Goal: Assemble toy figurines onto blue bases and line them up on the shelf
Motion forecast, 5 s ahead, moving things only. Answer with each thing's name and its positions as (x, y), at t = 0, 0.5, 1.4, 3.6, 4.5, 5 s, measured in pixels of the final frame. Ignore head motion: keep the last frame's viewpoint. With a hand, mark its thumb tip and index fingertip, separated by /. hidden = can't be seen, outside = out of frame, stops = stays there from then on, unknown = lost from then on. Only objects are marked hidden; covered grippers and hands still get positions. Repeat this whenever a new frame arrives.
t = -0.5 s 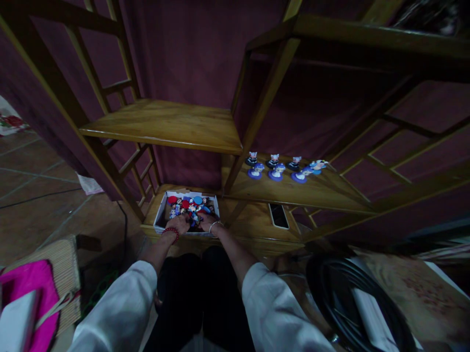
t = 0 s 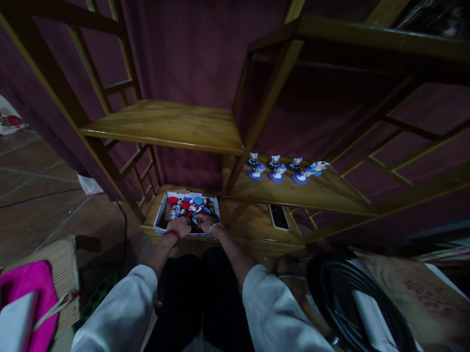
right hand: (201, 227)/(194, 219) (205, 221)/(200, 216) (208, 219)/(204, 212) unknown

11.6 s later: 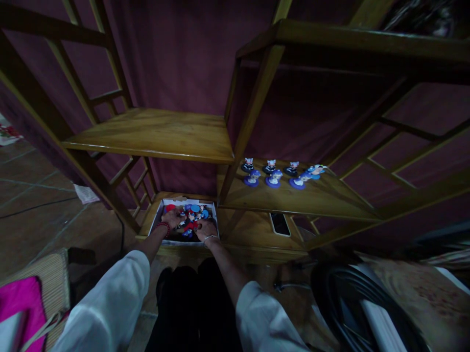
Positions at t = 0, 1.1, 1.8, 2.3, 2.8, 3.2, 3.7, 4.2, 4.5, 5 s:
right hand: (200, 228)/(195, 225) (192, 229)/(190, 221) (205, 226)/(205, 218) (205, 224)/(206, 218) (204, 226)/(205, 221) stops

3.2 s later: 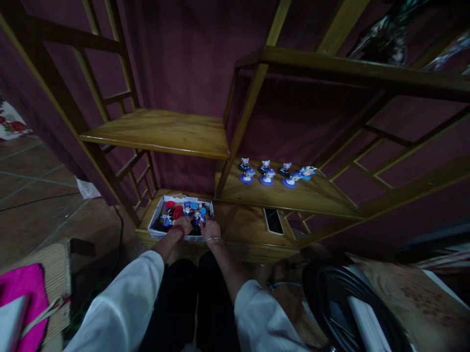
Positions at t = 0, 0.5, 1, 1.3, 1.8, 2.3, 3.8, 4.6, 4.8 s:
small white and purple duck figurine: (202, 221) (203, 218) (203, 218) (203, 218) (203, 216) (203, 216) (205, 230) (205, 239) (207, 238)
round blue figurine base: hidden hidden hidden hidden hidden hidden (195, 238) (197, 251) (199, 249)
left hand: (191, 226)/(194, 221) (195, 221)/(198, 218) (196, 218)/(198, 217) (197, 219)/(200, 216) (195, 226)/(199, 220) (192, 219)/(193, 213) (191, 240)/(191, 231) (193, 252)/(194, 250) (195, 248)/(197, 246)
right hand: (202, 222)/(204, 217) (203, 222)/(204, 218) (203, 221)/(204, 216) (203, 221)/(204, 216) (202, 221)/(203, 218) (202, 221)/(203, 215) (207, 234)/(209, 223) (208, 245)/(209, 227) (210, 243)/(211, 226)

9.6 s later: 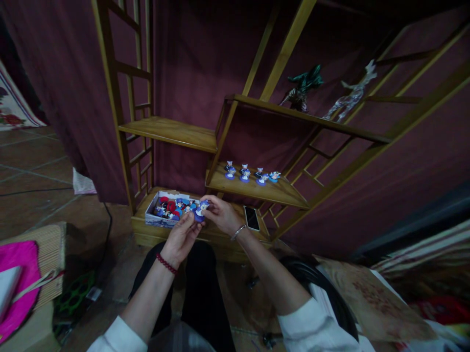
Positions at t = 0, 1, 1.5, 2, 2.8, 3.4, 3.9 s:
small white and purple duck figurine: (202, 207) (203, 207) (203, 209) (206, 214) (207, 216) (211, 215) (214, 215)
round blue figurine base: (198, 216) (201, 216) (201, 218) (202, 222) (205, 226) (207, 223) (211, 223)
left hand: (195, 215)/(196, 213) (196, 216)/(199, 210) (197, 218)/(197, 211) (201, 224)/(198, 214) (201, 224)/(202, 218) (204, 226)/(205, 217) (209, 226)/(210, 219)
right hand: (202, 212)/(200, 202) (203, 212)/(199, 203) (203, 214)/(199, 204) (207, 219)/(204, 210) (208, 220)/(203, 211) (210, 220)/(208, 211) (214, 221)/(212, 213)

